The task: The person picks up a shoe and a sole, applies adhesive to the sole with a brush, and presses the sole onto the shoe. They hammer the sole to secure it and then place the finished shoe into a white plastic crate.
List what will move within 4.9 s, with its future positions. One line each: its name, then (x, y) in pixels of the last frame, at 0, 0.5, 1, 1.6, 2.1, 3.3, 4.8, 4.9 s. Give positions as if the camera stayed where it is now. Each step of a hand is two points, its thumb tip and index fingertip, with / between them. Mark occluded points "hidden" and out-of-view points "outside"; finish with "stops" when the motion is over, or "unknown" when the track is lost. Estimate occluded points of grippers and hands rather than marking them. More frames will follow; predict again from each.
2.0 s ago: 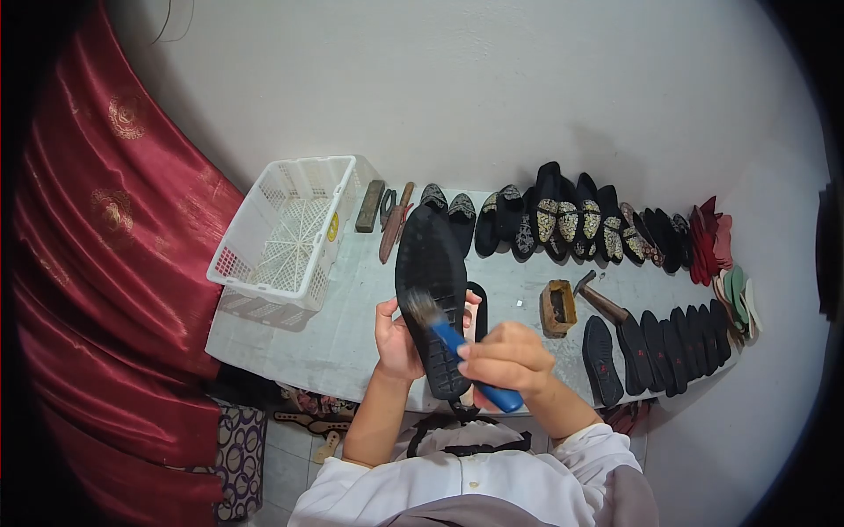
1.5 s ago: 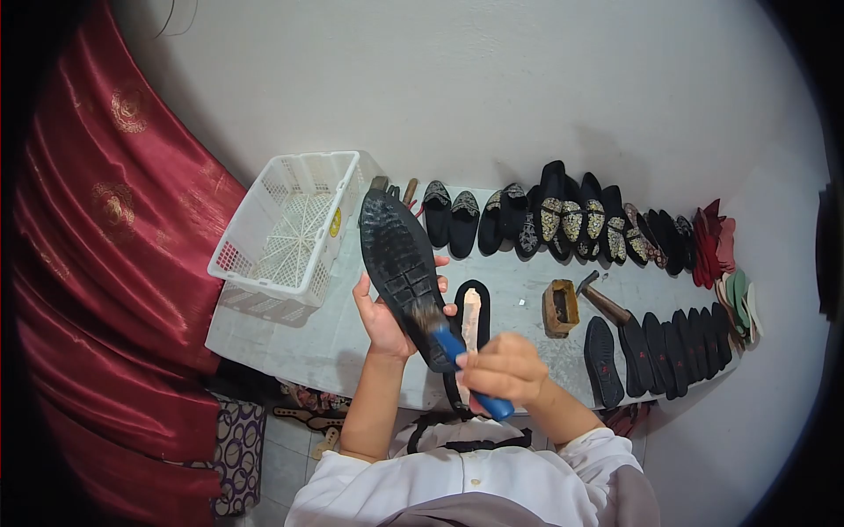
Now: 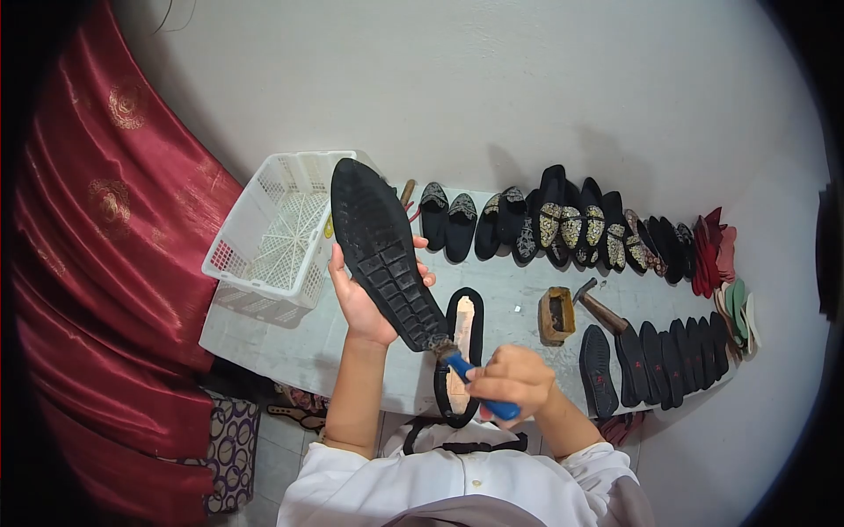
black rubber sole: (384, 257) (411, 267) (427, 279) (441, 301) (446, 309) (447, 310) (424, 310) (422, 308)
blue-handled glue brush: (468, 375) (467, 343) (476, 320) (511, 283) (515, 287) (502, 292) (466, 297) (460, 302)
left hand: (333, 246)/(404, 229) (357, 255)/(430, 242) (377, 269)/(448, 262) (396, 291)/(464, 292) (402, 294)/(468, 298) (399, 286)/(469, 291) (381, 302)/(434, 292) (378, 302)/(431, 290)
right hand: (471, 403)/(471, 386) (464, 393)/(469, 360) (485, 337)/(483, 320) (520, 333)/(518, 298) (519, 342)/(523, 299) (513, 359)/(515, 310) (460, 332)/(460, 326) (460, 338)/(457, 332)

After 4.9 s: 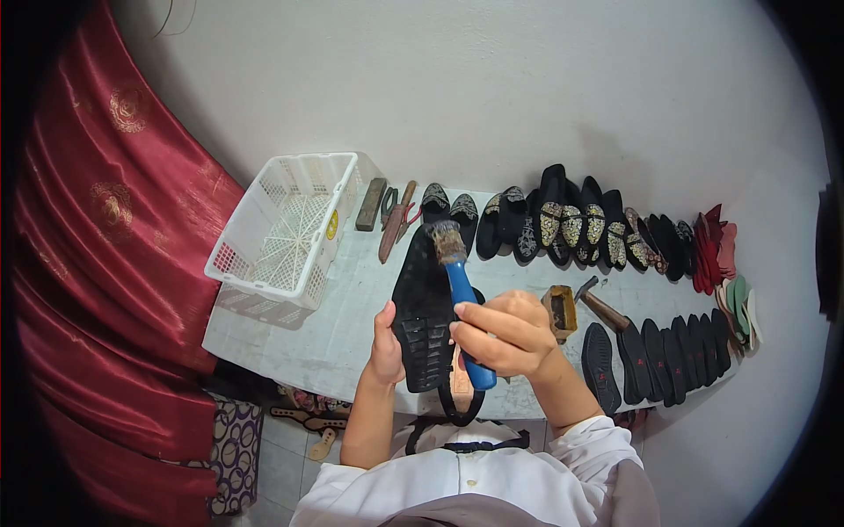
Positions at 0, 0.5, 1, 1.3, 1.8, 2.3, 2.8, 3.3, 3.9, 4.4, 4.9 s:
black rubber sole: (425, 306) (426, 310) (417, 304) (413, 301) (418, 300) (379, 272) (406, 278) (410, 283) (365, 275) stops
blue-handled glue brush: (463, 298) (468, 303) (480, 319) (478, 322) (488, 302) (460, 347) (437, 318) (449, 326) (461, 389) (459, 363) (457, 352)
left hand: (381, 300)/(433, 288) (379, 303)/(435, 293) (367, 292)/(432, 285) (363, 292)/(429, 283) (369, 292)/(438, 285) (333, 269)/(390, 243) (359, 278)/(425, 260) (358, 279)/(429, 264) (320, 271)/(374, 242) (320, 273)/(382, 243) (321, 272)/(374, 233)
right hand: (463, 333)/(460, 327) (464, 334)/(461, 329) (474, 361)/(479, 336) (471, 359)/(478, 333) (496, 347)/(493, 317) (463, 369)/(462, 358) (441, 356)/(444, 337) (457, 373)/(460, 355) (466, 419)/(464, 404) (464, 389)/(462, 373) (457, 390)/(460, 367)

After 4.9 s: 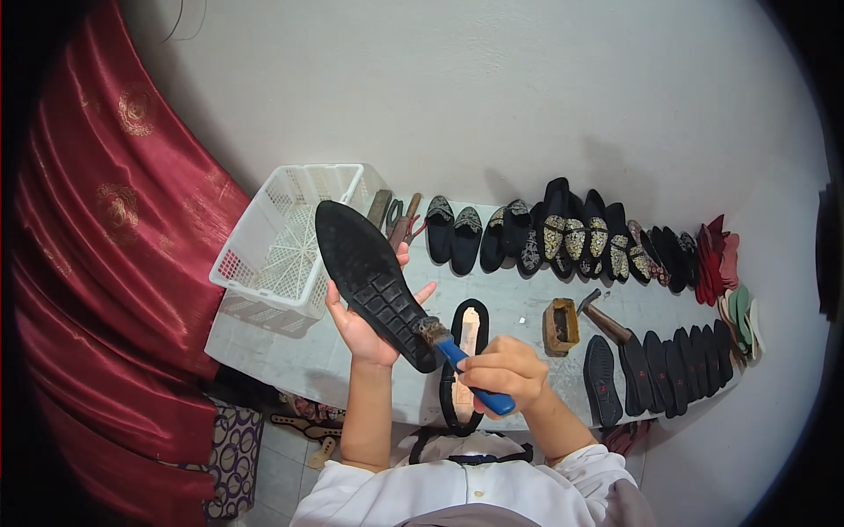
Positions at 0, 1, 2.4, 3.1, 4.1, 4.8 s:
black rubber sole: (372, 283) (374, 285) (416, 300) (438, 315) (468, 310) (451, 307)
blue-handled glue brush: (460, 362) (490, 372) (469, 388) (480, 313) (574, 316) (565, 332)
left hand: (327, 282)/(380, 245) (330, 291)/(373, 250) (372, 284)/(436, 272) (389, 298)/(458, 291) (430, 286)/(486, 285) (410, 286)/(477, 291)
right hand: (459, 400)/(463, 377) (507, 392)/(502, 381) (472, 418)/(467, 401) (476, 352)/(480, 327) (575, 320)/(579, 312) (565, 357)/(572, 326)

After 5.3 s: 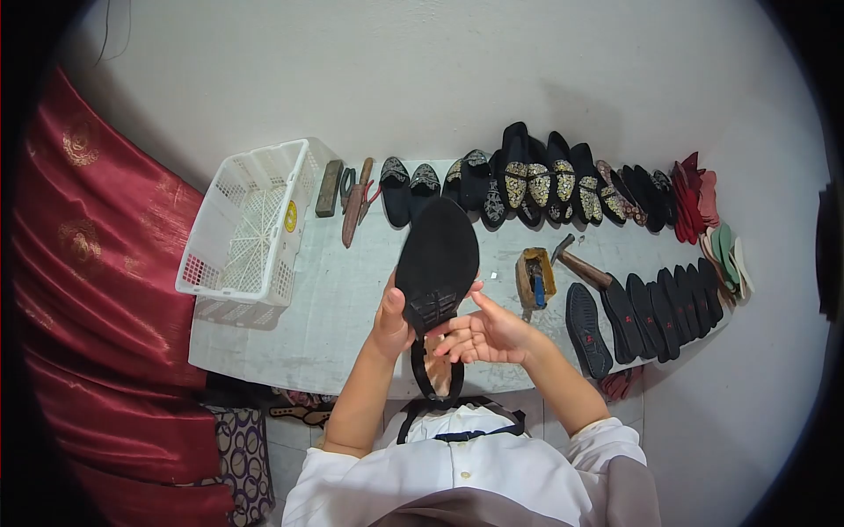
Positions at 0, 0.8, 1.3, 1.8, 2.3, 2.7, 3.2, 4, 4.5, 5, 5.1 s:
black rubber sole: (435, 267) (439, 317) (437, 331) (433, 337) stops
black shoe upper: (438, 361) (438, 361) (438, 361) (438, 361) (438, 361) (436, 344) stops
left hand: (391, 290)/(450, 257) (414, 345)/(418, 333) (426, 367)/(412, 344) (419, 372)/(407, 346) (424, 377)/(412, 349) (428, 375)/(404, 339) (425, 368)/(411, 336) (436, 364)/(427, 344) (435, 374)/(427, 348) (443, 383)/(425, 351) (442, 381)/(423, 349)
right hand: (474, 285)/(432, 336) (453, 265)/(447, 272) (441, 296)/(446, 275) (442, 304)/(454, 274) (443, 306)/(455, 278) (446, 306)/(458, 276) (439, 305)/(446, 274) (426, 333)/(424, 300) (426, 341)/(423, 301) (429, 340)/(427, 302) (435, 350)/(427, 314)

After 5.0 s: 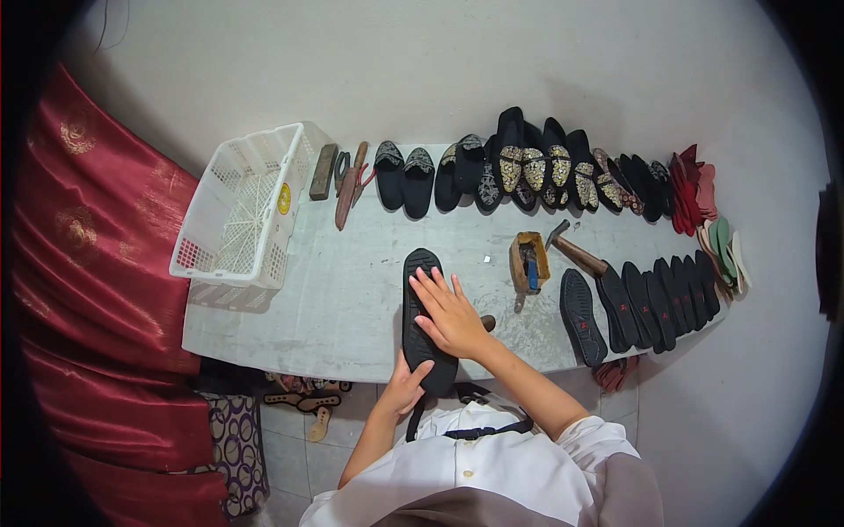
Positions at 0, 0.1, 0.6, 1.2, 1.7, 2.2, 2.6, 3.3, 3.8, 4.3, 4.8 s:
black shoe upper: (427, 325) (429, 324) (451, 304) (438, 304) (421, 311) (405, 328) (399, 329) (395, 333) (389, 330) (394, 328) (398, 328)
wooden-handled hammer: (576, 250) (576, 250) (576, 250) (576, 238) (612, 277) (491, 305) (460, 310) (434, 297) (438, 327) (445, 338) (449, 354)
left hand: (432, 365)/(415, 332) (431, 364)/(413, 331) (412, 349)/(413, 329) (412, 348)/(414, 330) (409, 344)/(413, 325) (403, 342)/(411, 324) (405, 341)/(410, 326) (403, 340)/(410, 323) stops
right hand: (418, 320)/(416, 280) (424, 331)/(416, 293) (583, 248)/(589, 229) (576, 250)/(586, 243) (599, 287)/(597, 298) (487, 326)/(501, 304) (453, 320)/(463, 301) (434, 307)/(450, 292) (446, 340)/(458, 320) (453, 354)/(464, 336) (458, 364)/(467, 345)

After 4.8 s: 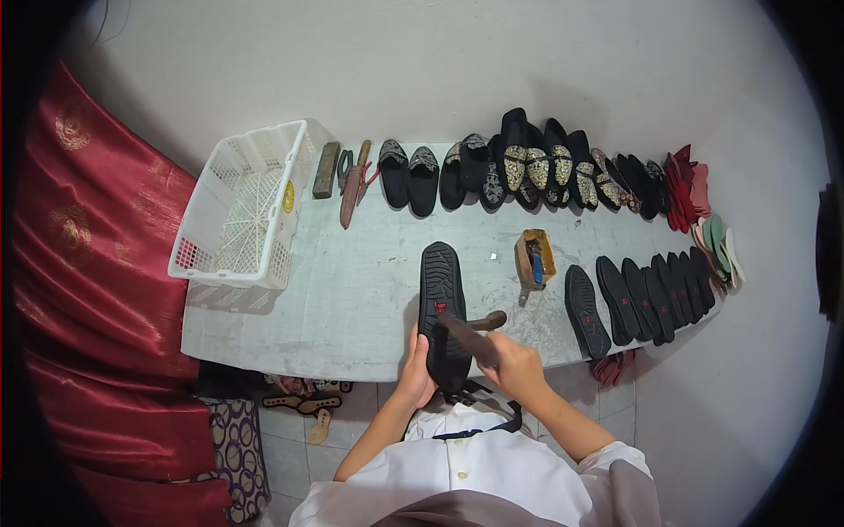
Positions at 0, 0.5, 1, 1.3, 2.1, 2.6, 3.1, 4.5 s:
wooden-handled hammer: (477, 347) (482, 380) (484, 392) (495, 391) (470, 313) (467, 278) (602, 224) (574, 254)
right hand: (479, 358)/(489, 339) (479, 386)/(488, 368) (491, 400)/(499, 382) (507, 397)/(509, 378) (471, 330)/(480, 311) (459, 292)/(475, 280) (597, 235)/(602, 233) (432, 273)/(436, 279)

